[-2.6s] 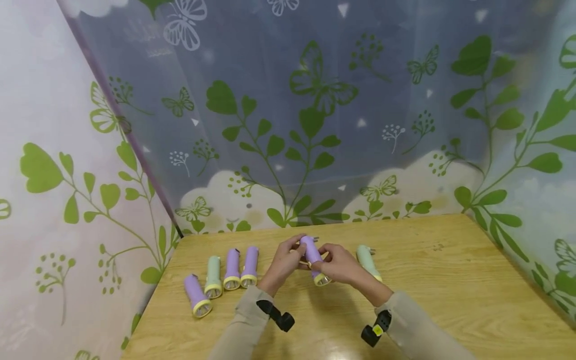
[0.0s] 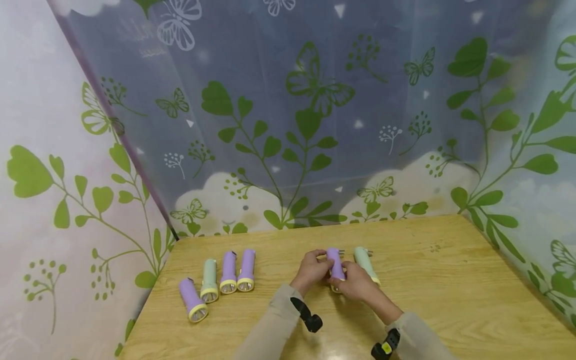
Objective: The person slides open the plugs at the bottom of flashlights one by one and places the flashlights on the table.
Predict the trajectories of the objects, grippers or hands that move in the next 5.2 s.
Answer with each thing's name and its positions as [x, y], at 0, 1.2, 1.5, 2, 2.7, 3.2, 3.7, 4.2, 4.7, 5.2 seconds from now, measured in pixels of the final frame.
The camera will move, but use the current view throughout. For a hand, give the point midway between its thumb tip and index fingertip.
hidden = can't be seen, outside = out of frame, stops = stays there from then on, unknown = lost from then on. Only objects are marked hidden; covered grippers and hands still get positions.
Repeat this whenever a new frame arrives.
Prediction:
left hand: [329, 252] [330, 254] [331, 254] [328, 253] [307, 249] [282, 242] [265, 241] [253, 245] [251, 253] [252, 261]
right hand: [332, 269] [334, 272] [334, 272] [335, 261] [324, 248] [310, 252] [303, 264] [307, 269] [310, 269] [313, 267]

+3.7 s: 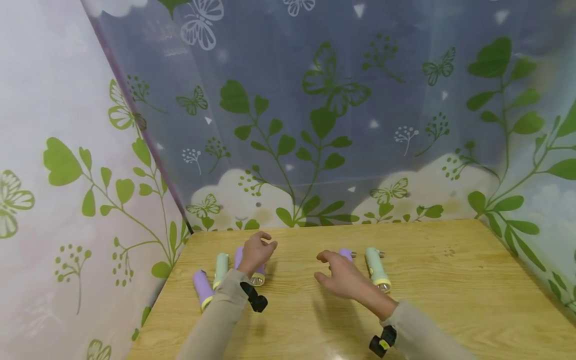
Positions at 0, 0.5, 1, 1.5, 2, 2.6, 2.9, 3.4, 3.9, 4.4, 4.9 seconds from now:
purple flashlight with yellow rim: [259, 268] [259, 268] [259, 266] [260, 265] [261, 265] [267, 261] [271, 260] [277, 258] [284, 259] [297, 258] [305, 260]
left hand: [276, 238] [265, 241] [263, 250] [264, 257] [264, 255] [269, 246] [273, 245] [279, 245] [286, 245] [297, 244] [304, 243]
right hand: [315, 262] [318, 266] [321, 267] [324, 265] [326, 261] [330, 252] [331, 247] [333, 241] [330, 234] [326, 230] [317, 228]

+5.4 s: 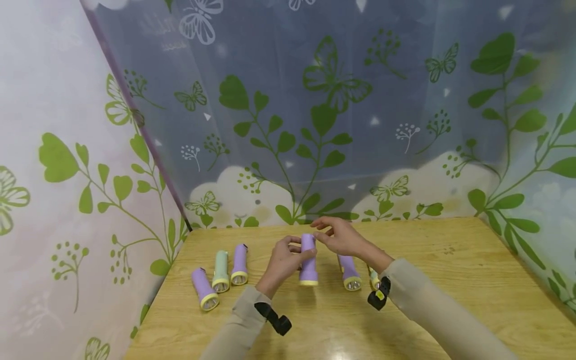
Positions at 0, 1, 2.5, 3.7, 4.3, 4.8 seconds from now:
left hand: [308, 242] [311, 245] [318, 251] [310, 243] stops
right hand: [311, 228] [308, 234] [316, 236] [321, 249] [315, 268] [315, 272]

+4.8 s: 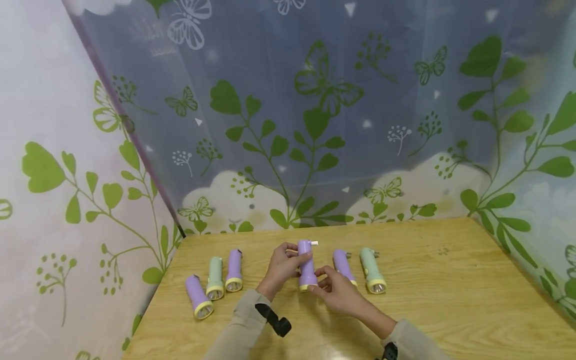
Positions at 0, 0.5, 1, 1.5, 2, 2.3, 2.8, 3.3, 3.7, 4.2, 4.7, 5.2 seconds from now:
left hand: [305, 247] [307, 248] [307, 250] [308, 253] [310, 255] [311, 256] [312, 257] [313, 257] [314, 257] [315, 256] [315, 256] [312, 253]
right hand: [310, 276] [312, 276] [312, 276] [313, 279] [315, 279] [316, 278] [317, 276] [317, 277] [318, 276] [318, 277] [319, 280] [321, 265]

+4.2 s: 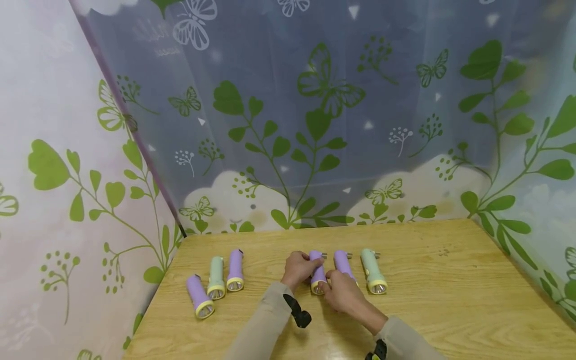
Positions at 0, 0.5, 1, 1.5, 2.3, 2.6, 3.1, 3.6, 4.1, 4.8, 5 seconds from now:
left hand: [316, 257] [316, 257] [313, 253] [300, 242] [263, 238] [249, 237] [239, 250] [243, 253] [243, 252] [246, 248] [246, 246]
right hand: [320, 278] [321, 280] [323, 265] [323, 248] [321, 254] [322, 259] [323, 269] [326, 269] [327, 268] [329, 264] [330, 263]

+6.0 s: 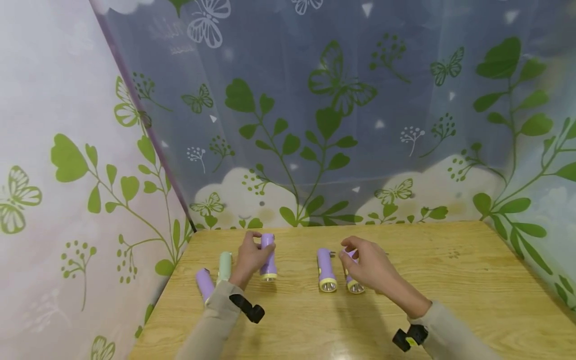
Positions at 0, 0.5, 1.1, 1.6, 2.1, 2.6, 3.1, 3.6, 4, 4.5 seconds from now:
purple flashlight with yellow rim: [268, 257] [278, 260] [288, 265] [295, 267] [301, 269] stops
left hand: [269, 237] [278, 241] [289, 245] [296, 246] [302, 247] stops
right hand: [338, 246] [336, 241] [326, 239] [318, 238] [309, 238] [302, 241] stops

